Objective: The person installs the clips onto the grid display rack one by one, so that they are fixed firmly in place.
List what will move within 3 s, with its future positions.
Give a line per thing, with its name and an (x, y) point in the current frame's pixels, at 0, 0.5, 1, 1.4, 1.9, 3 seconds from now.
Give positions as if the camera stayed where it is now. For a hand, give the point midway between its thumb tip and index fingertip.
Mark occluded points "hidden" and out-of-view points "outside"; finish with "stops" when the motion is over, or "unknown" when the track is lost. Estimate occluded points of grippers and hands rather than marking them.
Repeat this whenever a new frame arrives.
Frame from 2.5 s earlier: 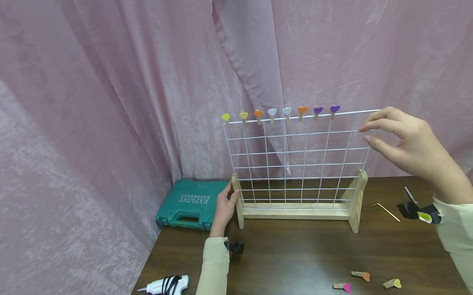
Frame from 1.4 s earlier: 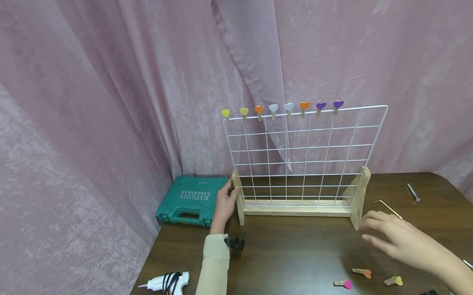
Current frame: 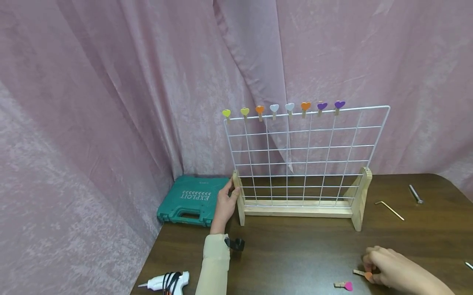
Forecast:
wooden clip with orange heart: (364, 275) (363, 275) (368, 254) (365, 216) (364, 165) (357, 104)
right hand: (365, 276) (365, 275) (364, 252) (367, 215) (367, 164) (357, 99)

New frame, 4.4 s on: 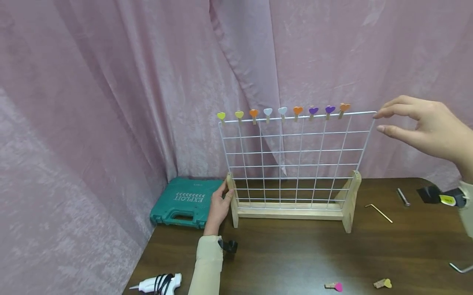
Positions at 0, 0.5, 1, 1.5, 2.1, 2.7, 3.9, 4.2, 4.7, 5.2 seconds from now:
wooden clip with yellow heart: (383, 284) (383, 284) (383, 284) (383, 284) (383, 284) (376, 268) (371, 155) (371, 124) (360, 106) (358, 109)
right hand: (374, 124) (372, 169) (367, 218) (375, 269) (385, 286) (376, 267) (369, 152) (371, 122) (361, 102) (356, 108)

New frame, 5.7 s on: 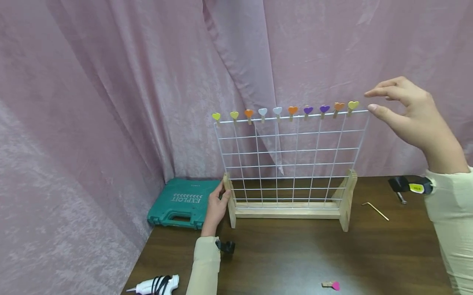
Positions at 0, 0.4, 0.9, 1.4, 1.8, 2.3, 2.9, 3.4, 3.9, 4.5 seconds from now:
wooden clip with pink heart: (331, 285) (331, 285) (331, 285) (331, 285) (331, 285) (331, 284) (331, 283) (329, 286) (326, 281) (327, 265)
right hand: (365, 102) (378, 125) (362, 182) (334, 242) (330, 271) (336, 283) (337, 281) (332, 284) (333, 280) (326, 262)

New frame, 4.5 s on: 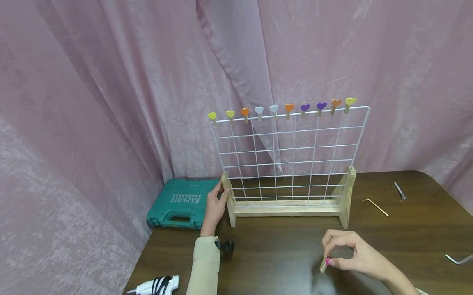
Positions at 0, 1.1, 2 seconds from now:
wooden clip with pink heart: (325, 264) (381, 138) (365, 100)
right hand: (325, 260) (384, 137) (365, 97)

